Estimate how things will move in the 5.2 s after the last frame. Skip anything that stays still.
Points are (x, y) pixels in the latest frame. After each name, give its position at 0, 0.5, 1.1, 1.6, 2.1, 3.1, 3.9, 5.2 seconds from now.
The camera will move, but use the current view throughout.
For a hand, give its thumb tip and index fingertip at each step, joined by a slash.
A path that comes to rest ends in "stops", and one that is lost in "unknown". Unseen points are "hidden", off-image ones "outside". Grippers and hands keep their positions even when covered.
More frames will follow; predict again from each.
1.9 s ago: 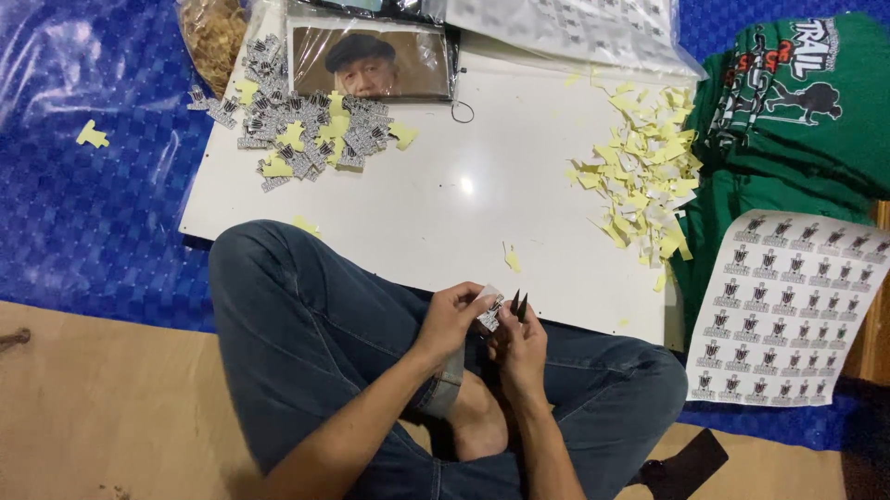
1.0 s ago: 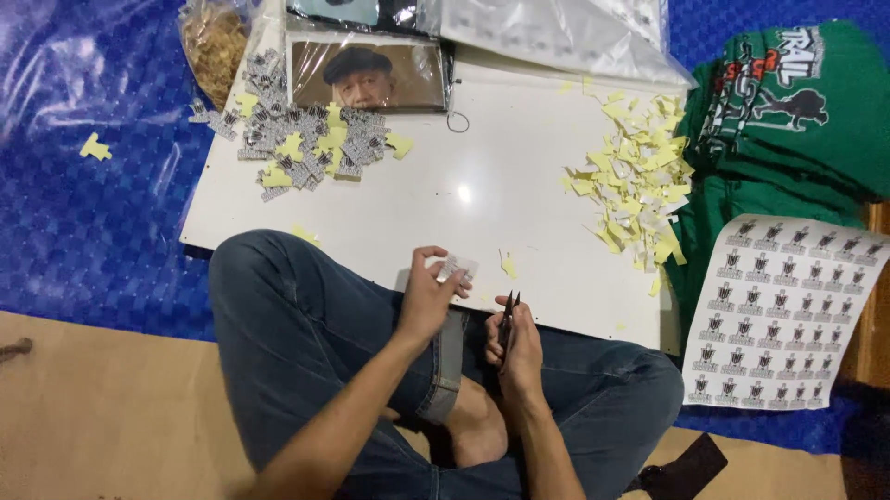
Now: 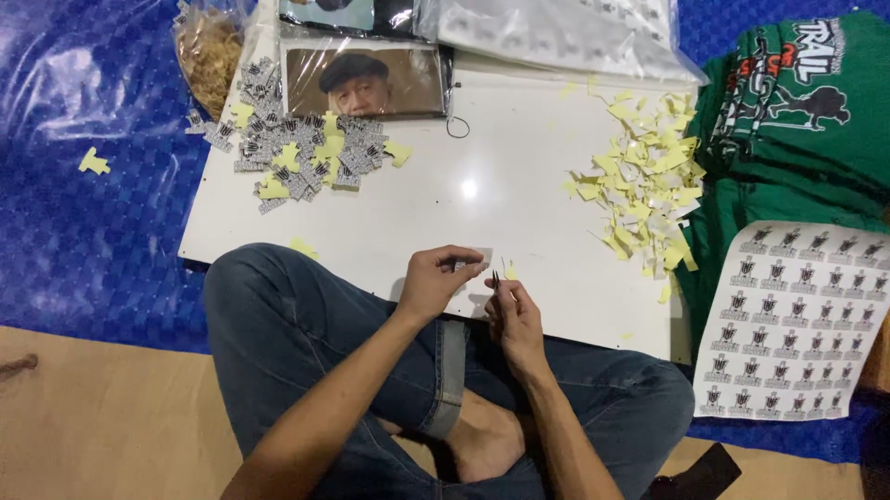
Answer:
right hand: (502, 285)/(486, 284) (498, 286)/(484, 293) (499, 287)/(486, 294) (499, 286)/(488, 294) (499, 288)/(489, 294) (501, 287)/(496, 300) stops

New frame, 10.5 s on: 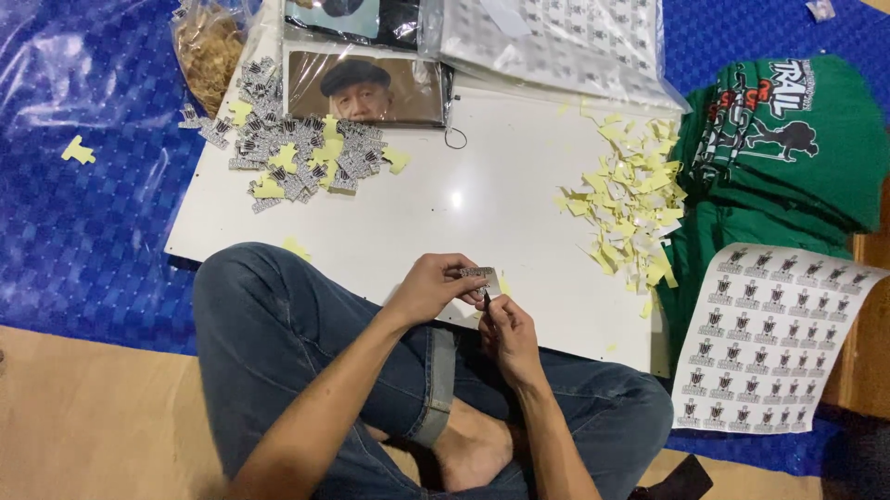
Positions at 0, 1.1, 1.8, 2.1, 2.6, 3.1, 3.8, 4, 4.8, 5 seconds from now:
left hand: (483, 282)/(487, 277) (485, 285)/(485, 271) (488, 293)/(489, 287) (485, 290)/(485, 287) stops

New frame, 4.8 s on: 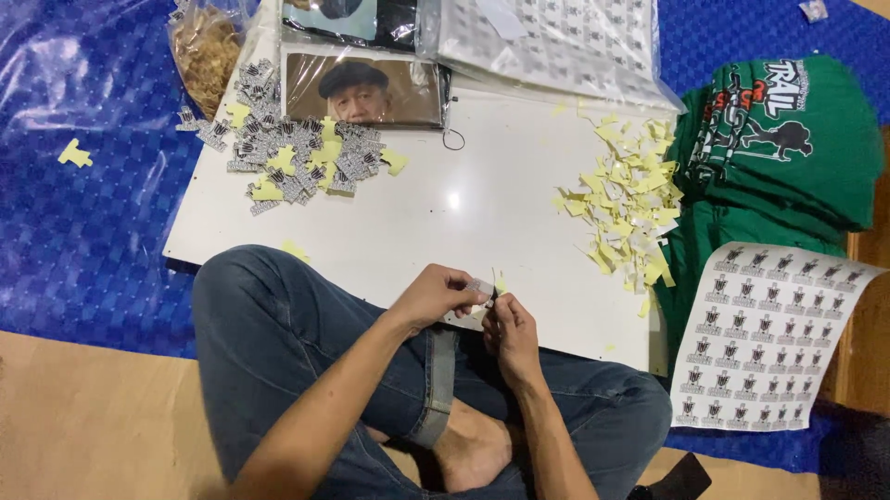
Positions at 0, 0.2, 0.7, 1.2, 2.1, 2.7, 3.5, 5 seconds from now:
small white sticker with black logo: (477, 293) (477, 290) (485, 274) (486, 272) (489, 278) (490, 280) (487, 280) (486, 287)
left hand: (482, 297)/(481, 298) (481, 297)/(479, 292) (479, 282)/(481, 273) (480, 280)/(479, 270) (484, 285)/(483, 274) (485, 286)/(483, 276) (485, 283)/(485, 282) (488, 282)/(489, 283)

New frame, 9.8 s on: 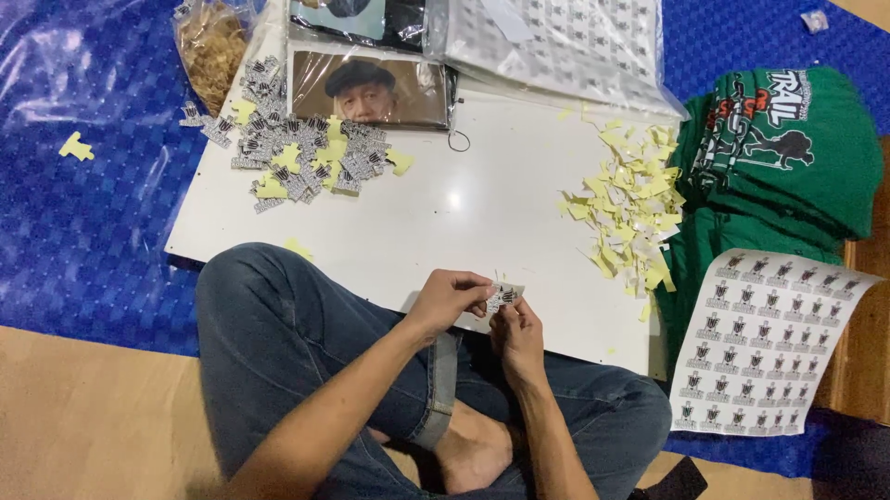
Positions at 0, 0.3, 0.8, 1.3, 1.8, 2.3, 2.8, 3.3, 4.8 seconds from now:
small white sticker with black logo: (503, 296) (497, 298) (488, 301) (482, 305) (485, 305) (483, 306) (481, 306) (486, 304) (479, 295)

